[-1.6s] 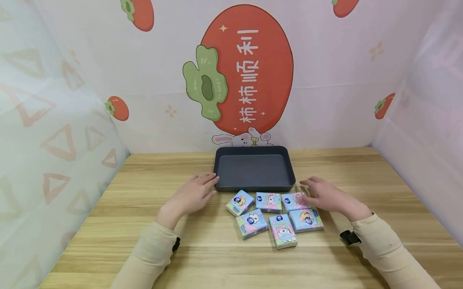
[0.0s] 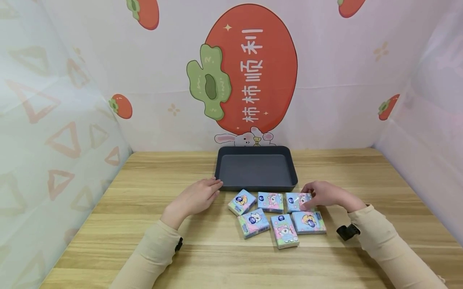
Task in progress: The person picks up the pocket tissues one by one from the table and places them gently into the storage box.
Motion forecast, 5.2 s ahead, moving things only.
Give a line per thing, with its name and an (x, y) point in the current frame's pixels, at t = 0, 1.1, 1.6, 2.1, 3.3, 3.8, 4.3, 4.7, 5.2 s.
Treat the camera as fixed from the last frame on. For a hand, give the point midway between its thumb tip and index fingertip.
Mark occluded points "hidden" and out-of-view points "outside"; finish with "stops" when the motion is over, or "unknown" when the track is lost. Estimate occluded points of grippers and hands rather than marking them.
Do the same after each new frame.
blue pocket tissue pack with pink cartoon character: (300, 201) (301, 198) (301, 197) (296, 188) (270, 167) (260, 162) (253, 159) (248, 158) (240, 158)
right hand: (299, 204) (303, 194) (303, 190) (300, 181) (274, 162) (263, 158) (255, 155) (251, 154) (242, 154)

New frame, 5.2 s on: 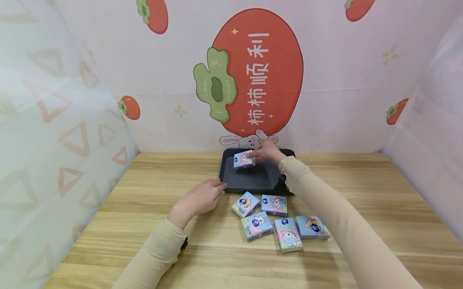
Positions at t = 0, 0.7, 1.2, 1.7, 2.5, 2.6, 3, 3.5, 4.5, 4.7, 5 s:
blue pocket tissue pack with pink cartoon character: (245, 160) (238, 159) stops

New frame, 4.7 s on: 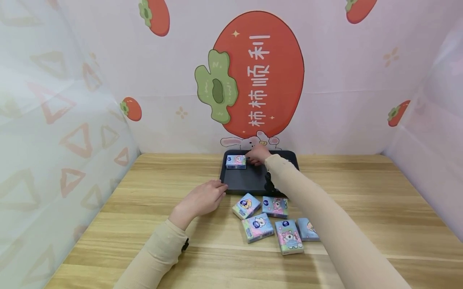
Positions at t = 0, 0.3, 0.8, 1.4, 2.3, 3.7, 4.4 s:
right hand: (244, 156) (245, 157) (251, 157) (262, 162) (284, 178) (306, 218) (312, 228)

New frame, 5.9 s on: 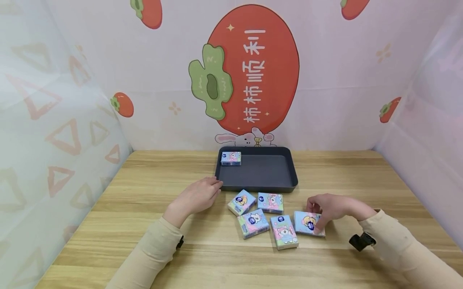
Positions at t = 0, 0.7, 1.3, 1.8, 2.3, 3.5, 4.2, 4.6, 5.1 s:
blue pocket tissue pack with orange cartoon character: (310, 223) (307, 220) (307, 213) (301, 198) (296, 190) (282, 171) (275, 166) (269, 162) (265, 158)
right hand: (309, 225) (307, 217) (306, 208) (303, 192) (299, 184) (285, 166) (278, 161) (272, 157) (267, 155)

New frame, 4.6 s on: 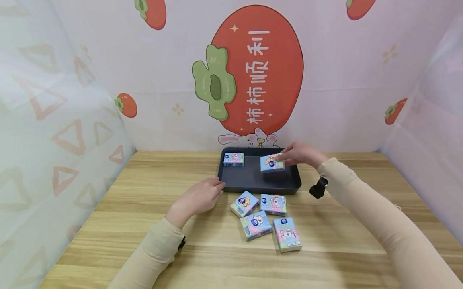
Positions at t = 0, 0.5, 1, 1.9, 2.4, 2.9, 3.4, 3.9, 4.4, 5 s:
blue pocket tissue pack with orange cartoon character: (272, 163) (268, 160) (264, 158) (256, 158) stops
right hand: (275, 158) (271, 156) (267, 154) (259, 151) (257, 151) (259, 149) (258, 154) stops

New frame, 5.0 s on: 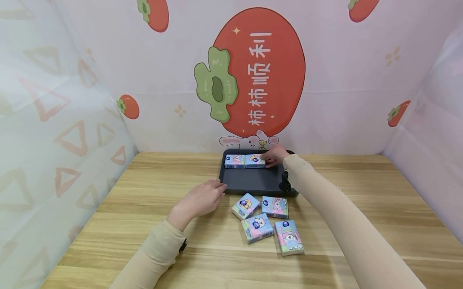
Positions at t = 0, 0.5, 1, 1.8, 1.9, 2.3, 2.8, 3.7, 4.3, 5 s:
right hand: (260, 157) (260, 157) (262, 156) (275, 156) (276, 156) (279, 161) (282, 173) (289, 199) (291, 221) (291, 237)

